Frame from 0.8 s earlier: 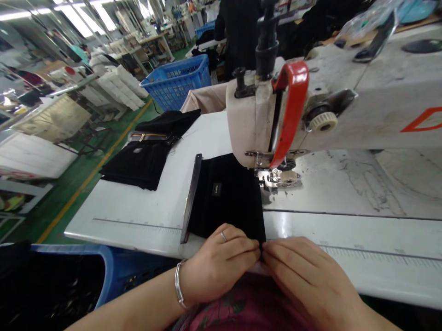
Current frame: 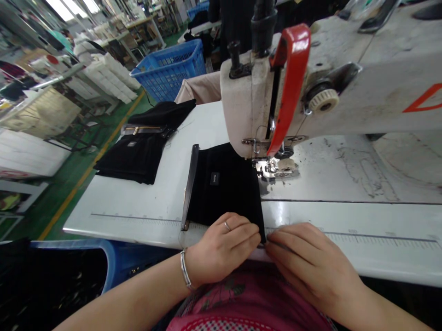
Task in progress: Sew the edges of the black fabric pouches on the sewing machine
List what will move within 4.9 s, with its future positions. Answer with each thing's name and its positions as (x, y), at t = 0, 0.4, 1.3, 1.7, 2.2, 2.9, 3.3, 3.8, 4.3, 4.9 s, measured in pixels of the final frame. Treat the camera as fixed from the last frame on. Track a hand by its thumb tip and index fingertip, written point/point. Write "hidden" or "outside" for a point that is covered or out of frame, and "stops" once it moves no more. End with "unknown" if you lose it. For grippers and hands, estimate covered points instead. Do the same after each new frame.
black fabric pouch: (224, 191) (222, 175) (218, 142) (216, 137) (197, 173) (219, 217) (216, 203) (217, 186) (213, 162) (216, 153)
left hand: (254, 246)/(264, 241) (250, 225)/(260, 223) (247, 172)/(254, 174) (247, 166)/(252, 168) (236, 180)/(246, 174) (243, 182)/(254, 174) (265, 255)/(267, 222) (258, 225)/(261, 206) (251, 193)/(256, 182) (247, 184)/(251, 183)
right hand: (280, 259)/(266, 250) (273, 244)/(257, 230) (266, 196)/(257, 189) (267, 193)/(259, 189) (280, 185)/(276, 182) (268, 195)/(257, 187) (289, 226)/(284, 241) (274, 203)/(259, 202) (273, 193)/(257, 180) (275, 180)/(287, 189)

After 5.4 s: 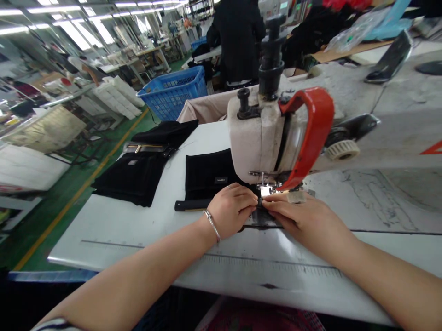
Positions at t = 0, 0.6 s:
left hand: (257, 205)/(261, 207) (255, 196)/(258, 197)
right hand: (273, 214)/(264, 209) (273, 208)/(262, 199)

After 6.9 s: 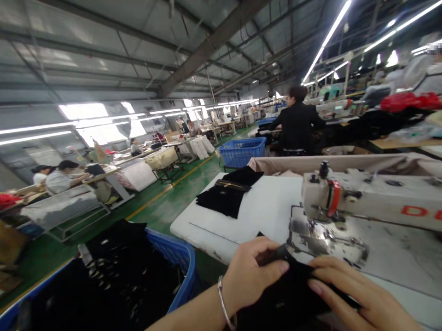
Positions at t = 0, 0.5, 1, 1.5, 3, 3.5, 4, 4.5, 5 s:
black fabric pouch: (285, 287) (297, 290) (299, 291) (298, 288) (273, 240) (279, 244) (279, 243) stops
left hand: (289, 270)/(288, 261) (285, 265)/(286, 262) (288, 269)/(287, 269) (285, 268)/(287, 266) (303, 221)/(303, 218) (305, 237)/(314, 235) (306, 237)/(317, 237) (305, 235)/(317, 235) (306, 233)/(317, 235)

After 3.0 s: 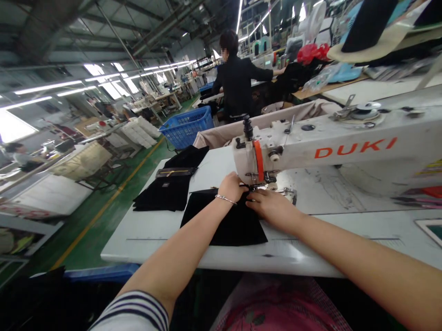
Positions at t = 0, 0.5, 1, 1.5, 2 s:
left hand: (248, 188)/(248, 184) (250, 204)/(257, 199) (251, 204)/(260, 199) stops
right hand: (255, 208)/(247, 207) (264, 211)/(254, 207) stops

